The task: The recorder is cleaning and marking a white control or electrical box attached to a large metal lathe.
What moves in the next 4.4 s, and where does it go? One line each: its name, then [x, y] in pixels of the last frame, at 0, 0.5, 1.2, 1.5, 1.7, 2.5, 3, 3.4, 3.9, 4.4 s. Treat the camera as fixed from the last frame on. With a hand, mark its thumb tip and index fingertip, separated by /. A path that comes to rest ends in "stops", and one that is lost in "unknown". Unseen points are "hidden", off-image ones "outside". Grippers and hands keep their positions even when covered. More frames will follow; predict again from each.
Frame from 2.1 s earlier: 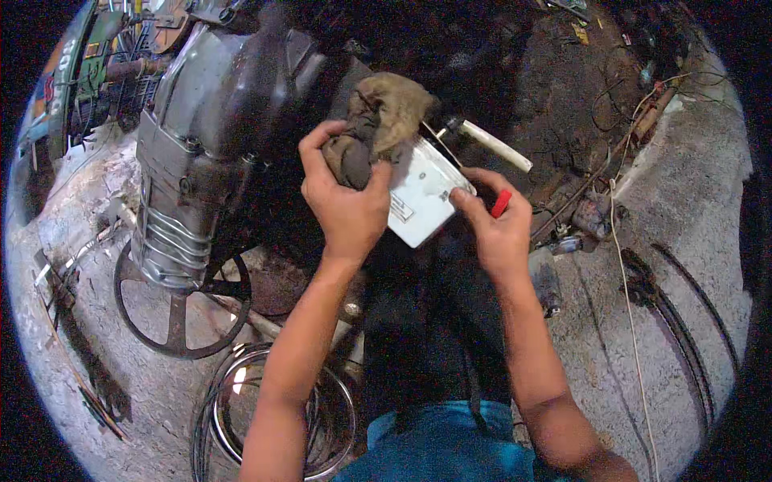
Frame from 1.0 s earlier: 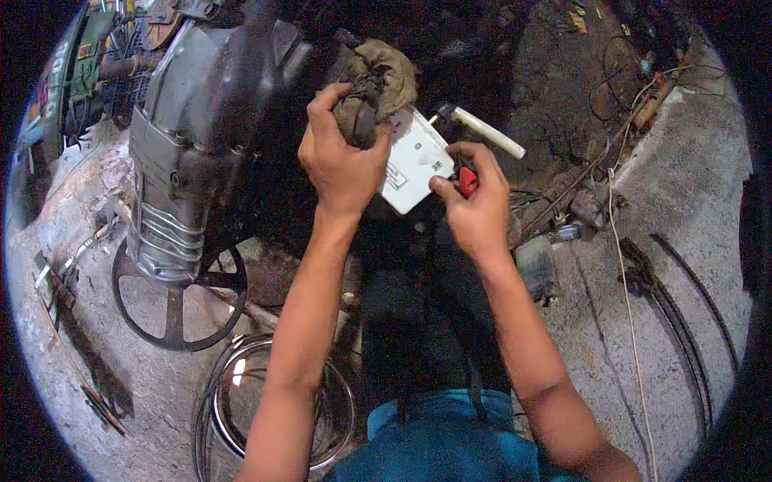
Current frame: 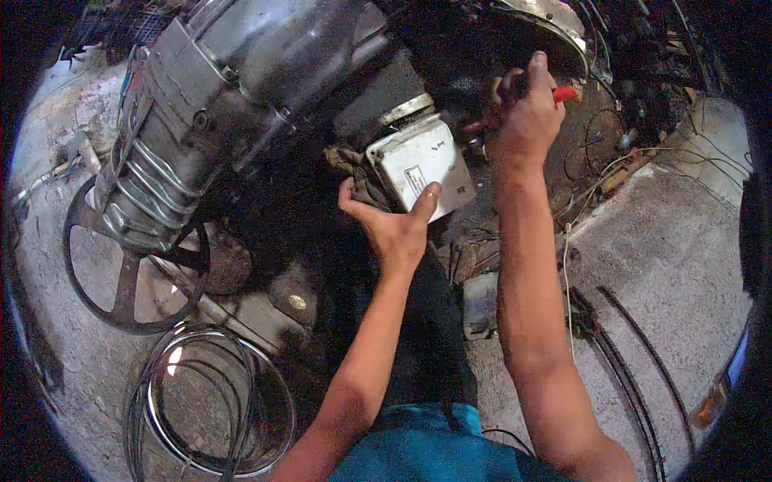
dirty brown rag: [359, 176] [354, 173] [358, 168] [355, 167] [365, 167] [344, 192] [489, 159] [479, 209] [493, 215] [462, 163]
paintbrush with red-tipped handle: [519, 111] [485, 95] [439, 106] [424, 117] [444, 115] [590, 129] [628, 74] [605, 82] [622, 87] [622, 87]
left hand: [433, 186]/[350, 178] [427, 187]/[347, 176] [433, 186]/[353, 173] [436, 180]/[355, 168] [437, 177]/[358, 167] [380, 222]/[316, 205] [501, 207]/[455, 155] [480, 260]/[444, 216] [462, 260]/[438, 202] [438, 194]/[363, 169]
right hand: [544, 51]/[529, 78] [507, 42]/[488, 72] [425, 52]/[418, 88] [421, 55]/[414, 95] [444, 55]/[434, 85] [631, 138]/[603, 130] [639, 73]/[634, 66] [627, 113]/[620, 105] [499, 227]/[522, 187] [461, 164]/[479, 135]

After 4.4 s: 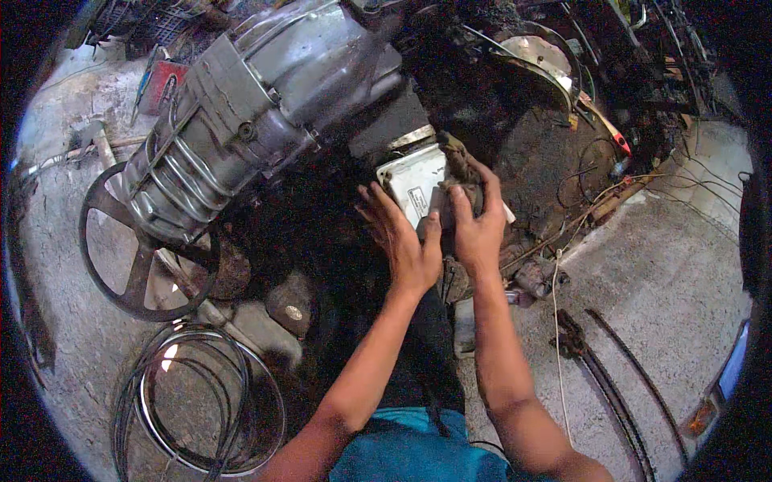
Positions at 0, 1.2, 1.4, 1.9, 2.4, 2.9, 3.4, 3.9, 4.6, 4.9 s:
dirty brown rag: [456, 187] [419, 320] [375, 309] [429, 390] outside outside outside hidden hidden hidden
white switch box cover: [417, 187] [398, 276] [348, 268] [380, 290] [373, 348] [415, 417] [321, 470] outside outside [309, 466]
left hand: [435, 214]/[371, 188] [390, 333]/[376, 265] [336, 310]/[360, 274] [343, 351]/[365, 279] [387, 455]/[365, 319] outside/[412, 396] outside/[331, 433] outside outside/[282, 478] [236, 475]/[230, 442]
right hand: [456, 188]/[472, 163] [414, 356]/[429, 329] [387, 343]/[396, 322] [416, 391]/[424, 384] outside outside outside unknown

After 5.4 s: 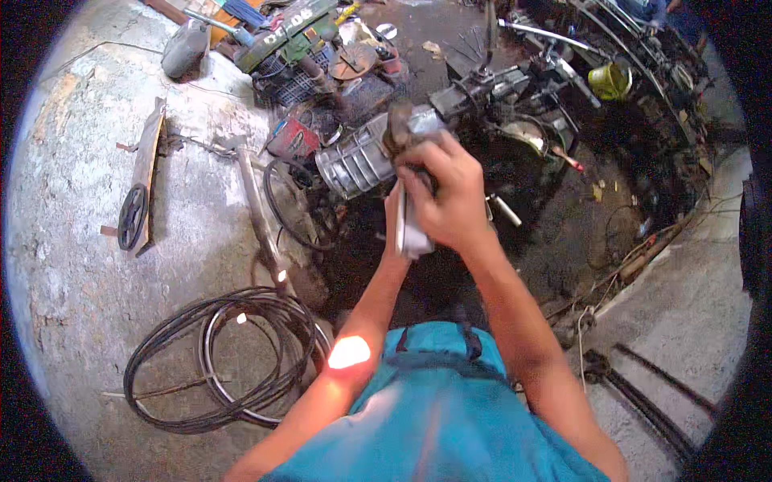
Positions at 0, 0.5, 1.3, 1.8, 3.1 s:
dirty brown rag: [404, 135] [380, 229] [420, 149] [393, 180] [426, 179]
white switch box cover: [411, 221] [405, 196] [381, 221] [380, 191] [364, 153]
left hand: [431, 183]/[428, 171] [409, 170]/[421, 166] [380, 186]/[424, 177] [391, 179]/[403, 160] [315, 176]/[336, 148]
right hand: [400, 189]/[407, 179] [399, 266]/[397, 254] [412, 166]/[416, 162] [387, 233]/[391, 221] [405, 208]/[402, 194]

